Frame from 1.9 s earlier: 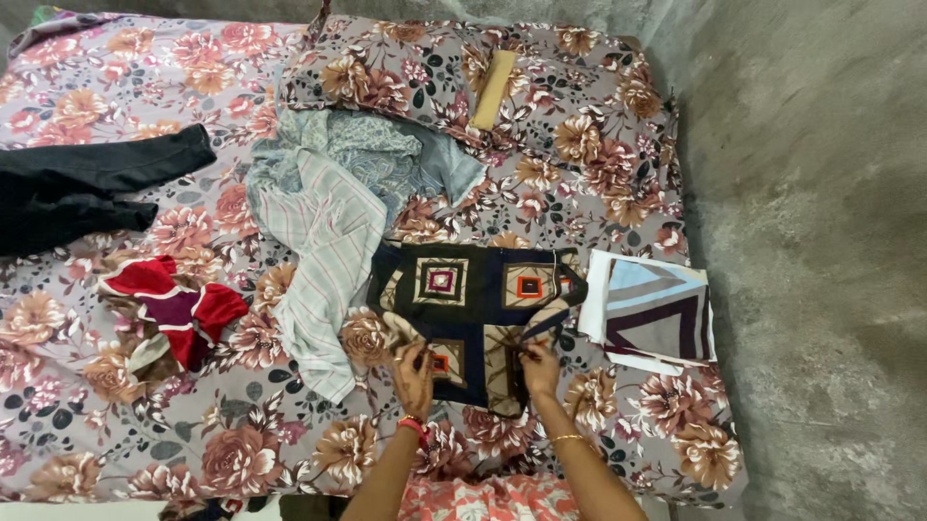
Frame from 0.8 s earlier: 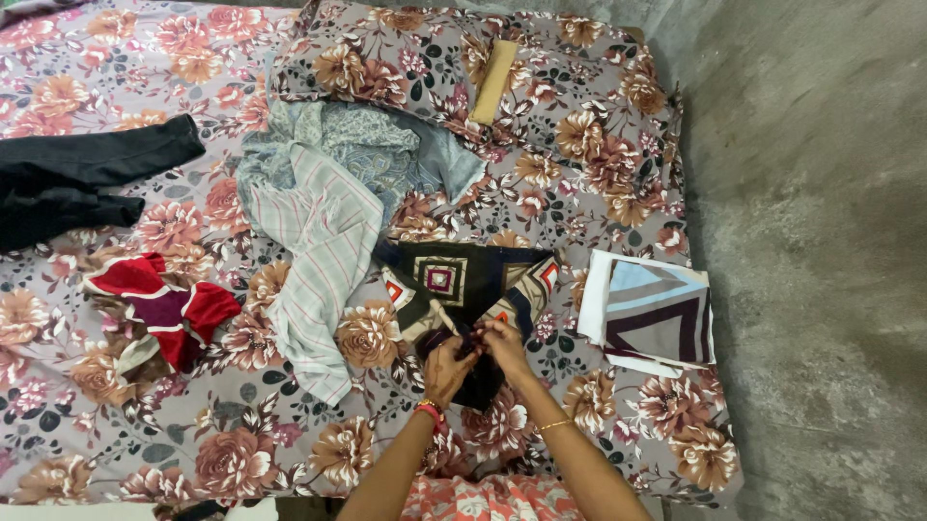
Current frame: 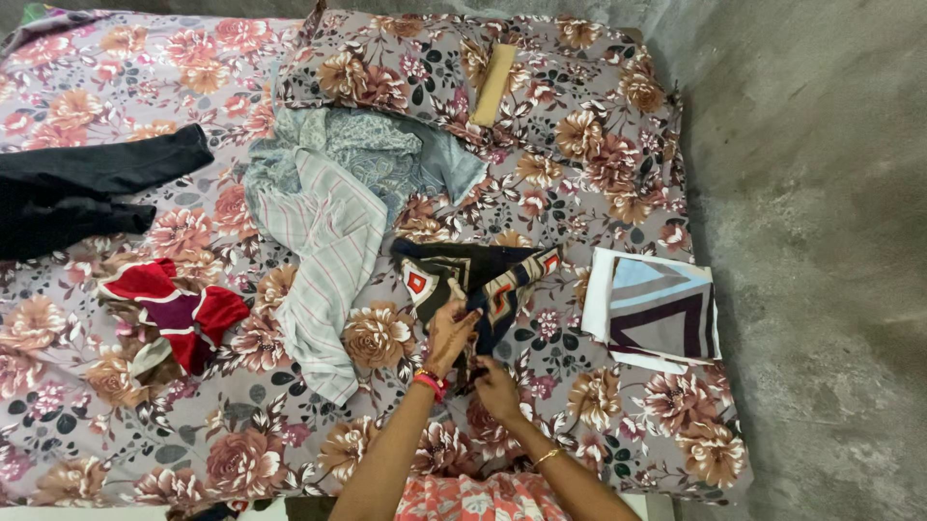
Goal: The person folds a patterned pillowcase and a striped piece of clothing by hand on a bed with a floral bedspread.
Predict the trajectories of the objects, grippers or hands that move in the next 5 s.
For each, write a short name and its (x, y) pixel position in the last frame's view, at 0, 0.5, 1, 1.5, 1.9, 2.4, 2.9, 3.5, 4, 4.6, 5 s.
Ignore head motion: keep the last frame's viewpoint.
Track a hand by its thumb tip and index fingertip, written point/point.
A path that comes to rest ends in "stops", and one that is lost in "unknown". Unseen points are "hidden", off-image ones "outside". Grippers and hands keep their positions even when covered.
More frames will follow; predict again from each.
dark geometric patterned pillowcase: (477, 292) (489, 283) (485, 250) (505, 242) (509, 248) (502, 231) (480, 237) (482, 328) (479, 330) (478, 324) (480, 310)
left hand: (478, 312)/(469, 322) (491, 292)/(488, 290) (425, 232)/(425, 229) (401, 204)/(404, 205) (394, 209)/(404, 223) (406, 190)/(406, 202) (395, 269)/(393, 254) (407, 392)/(405, 392) (421, 401)/(409, 396) (419, 346)/(406, 337) (433, 328)/(415, 313)
right hand: (477, 377)/(479, 356) (501, 363)/(518, 354) (560, 290)/(567, 278) (605, 222)/(609, 211) (621, 207)/(630, 198) (603, 192)/(605, 179) (596, 285)/(600, 281) (548, 402)/(551, 391) (535, 412)/(532, 399) (507, 335)/(504, 328) (461, 261)/(445, 246)

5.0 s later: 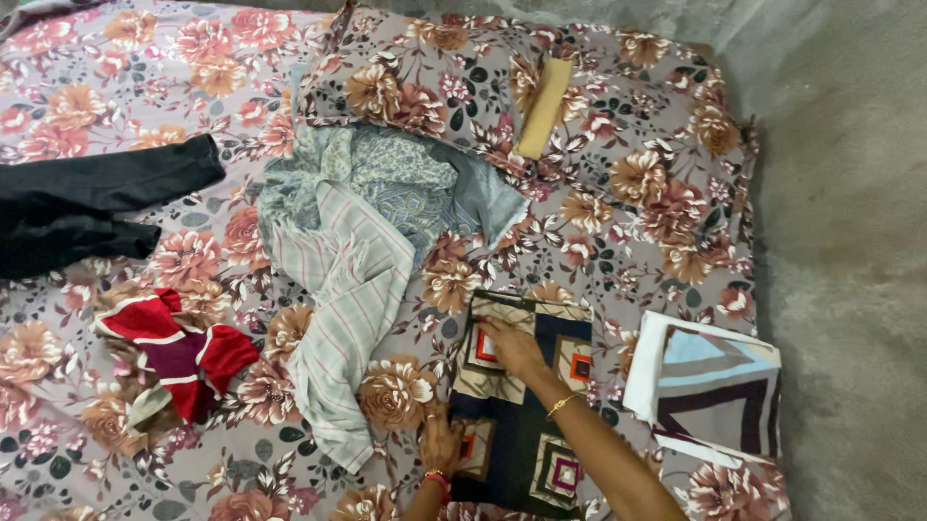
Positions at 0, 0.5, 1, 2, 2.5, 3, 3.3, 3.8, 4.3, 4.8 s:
dark geometric patterned pillowcase: (519, 405) (522, 393) (515, 395) (511, 387) (512, 389) (511, 389) (508, 387) (504, 403) (504, 409) (508, 402)
left hand: (463, 417)/(444, 395) (479, 425)/(468, 405) (484, 436)/(474, 419) (452, 417)/(437, 399) (445, 413)/(421, 396) (439, 428)/(424, 410) (433, 445)/(445, 418) (430, 456)/(432, 435) (441, 462)/(440, 441) (484, 416)/(475, 390)
right hand: (501, 346)/(484, 325) (506, 329)/(492, 320) (528, 326)/(517, 315) (495, 309)/(486, 293) (475, 286)/(468, 275) (475, 313)/(470, 287) (504, 411)/(495, 388) (484, 519)/(481, 490) (543, 438)/(543, 420) (561, 351)/(557, 333)

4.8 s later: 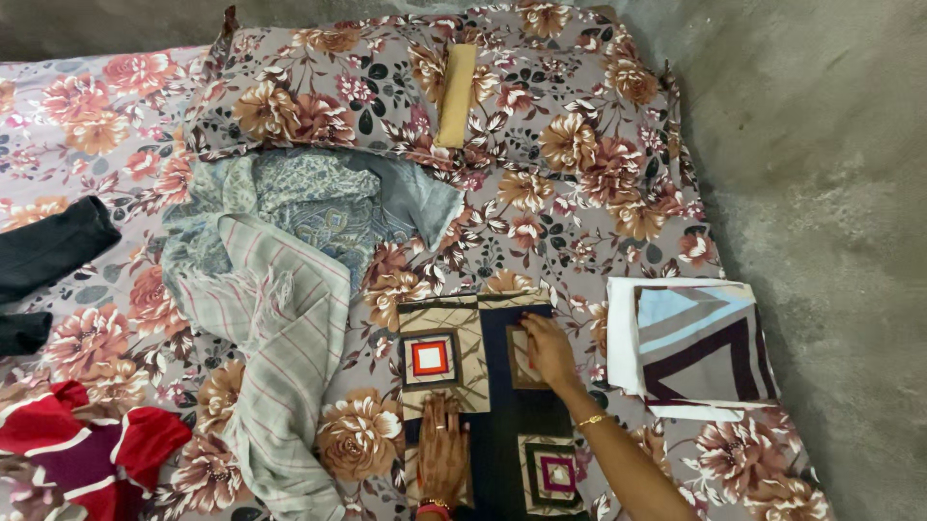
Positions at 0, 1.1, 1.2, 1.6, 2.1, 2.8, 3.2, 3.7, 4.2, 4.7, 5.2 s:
dark geometric patterned pillowcase: (487, 407) (492, 392) (493, 390) (492, 399) (492, 406) (491, 389) (484, 353) (482, 326) stops
left hand: (464, 429)/(450, 403) (475, 351)/(452, 324) (477, 358)/(455, 329) (451, 434)/(446, 399) (407, 472)/(429, 443) (416, 470)/(422, 444) (415, 383)/(404, 371) (413, 321)/(407, 325) (415, 311)/(406, 315) (487, 323)/(480, 293) (464, 322)/(448, 295)
right hand: (532, 336)/(523, 319) (538, 297)/(534, 272) (528, 313)/(535, 286) (541, 421)/(542, 388) (588, 477)/(566, 446) (569, 460)/(565, 443) (561, 348)/(566, 362) (547, 292)/(552, 296) (551, 285)/(554, 284) (498, 317)/(508, 288) (524, 312)/(543, 287)

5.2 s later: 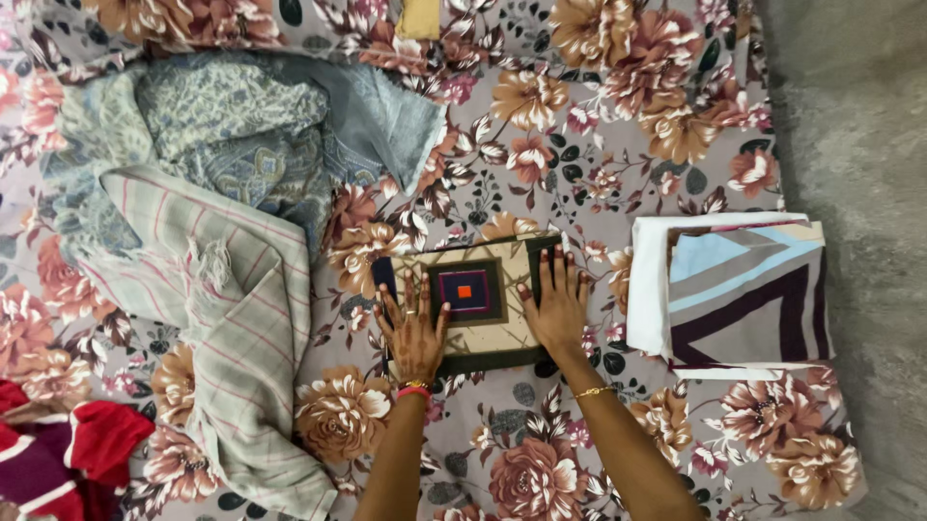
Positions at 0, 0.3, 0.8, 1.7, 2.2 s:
dark geometric patterned pillowcase: (471, 304) (469, 305) (477, 313) (739, 320) (749, 298)
left hand: (446, 309)/(423, 277) (420, 316)/(389, 292) (410, 327)/(392, 320) (645, 328)/(650, 279) (623, 330)/(615, 281)
right hand: (522, 288)/(546, 254) (548, 299)/(574, 273) (554, 302)/(556, 290) (849, 326)/(857, 311) (839, 314)/(884, 284)

